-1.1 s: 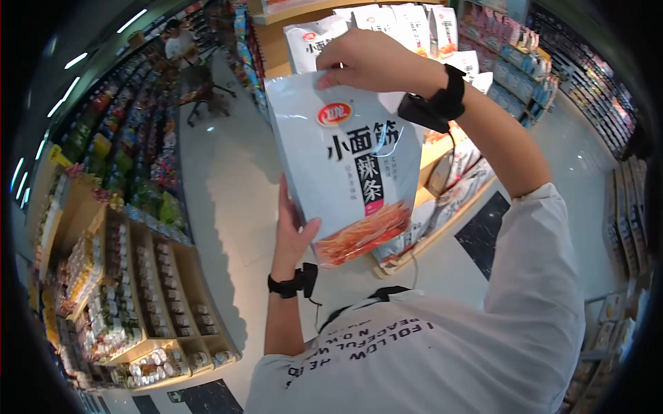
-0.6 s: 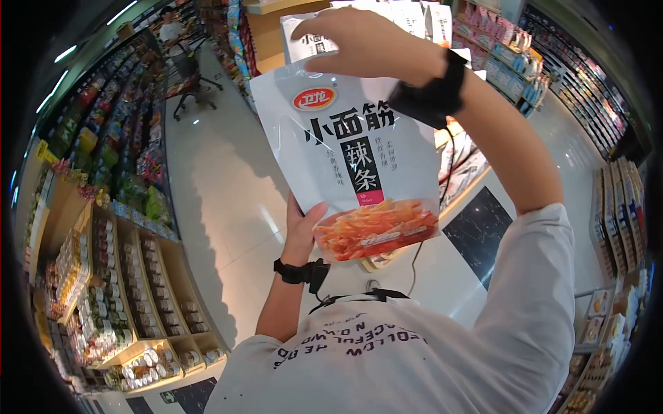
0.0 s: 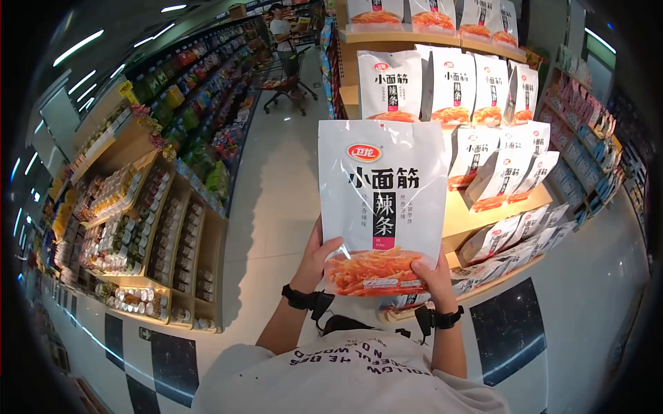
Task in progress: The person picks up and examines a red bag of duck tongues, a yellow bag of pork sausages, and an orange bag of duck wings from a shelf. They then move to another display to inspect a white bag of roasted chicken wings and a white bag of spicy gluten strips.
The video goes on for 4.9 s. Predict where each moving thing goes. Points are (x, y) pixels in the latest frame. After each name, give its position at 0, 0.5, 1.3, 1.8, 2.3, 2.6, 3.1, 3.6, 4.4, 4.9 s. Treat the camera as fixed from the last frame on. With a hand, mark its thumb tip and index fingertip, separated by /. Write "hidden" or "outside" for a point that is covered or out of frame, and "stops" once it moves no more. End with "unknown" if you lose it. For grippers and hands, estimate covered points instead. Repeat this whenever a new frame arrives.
white bag of spicy gluten strips: (382, 207) (374, 208) (398, 231) (384, 246) (388, 254) (388, 255) (382, 253) (417, 226) (395, 267) (393, 271)
left hand: (339, 240)/(334, 212) (329, 254)/(323, 233) (335, 260)/(342, 249) (331, 268)/(330, 256) (332, 265)/(341, 264) (331, 266)/(341, 262) (333, 264)/(337, 258) (391, 287)/(398, 265) (365, 279)/(361, 276) (365, 281)/(357, 292)
right hand: (413, 262)/(423, 235) (427, 244)/(424, 222) (440, 233)/(430, 221) (422, 245)/(411, 237) (434, 248)/(415, 244) (439, 251)/(421, 247) (414, 270)/(419, 247) (412, 258)/(397, 259) (401, 259)/(402, 278) (401, 259)/(396, 279)

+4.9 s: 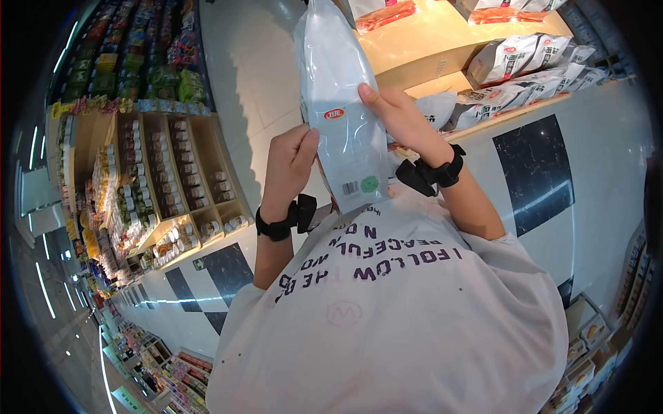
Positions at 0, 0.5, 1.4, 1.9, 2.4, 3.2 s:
white bag of spicy gluten strips: (340, 109) (338, 81) (348, 58) outside (395, 3) (396, 2)
left hand: (315, 131)/(312, 149) (282, 117)/(271, 101) (334, 130)/(320, 99) (373, 24)/outside (379, 34)/(356, 13) (346, 54)/(328, 37)
right hand: (362, 86)/(370, 114) (406, 58)/(383, 69) (419, 55)/(403, 57) outside outside (422, 66)/(412, 63)

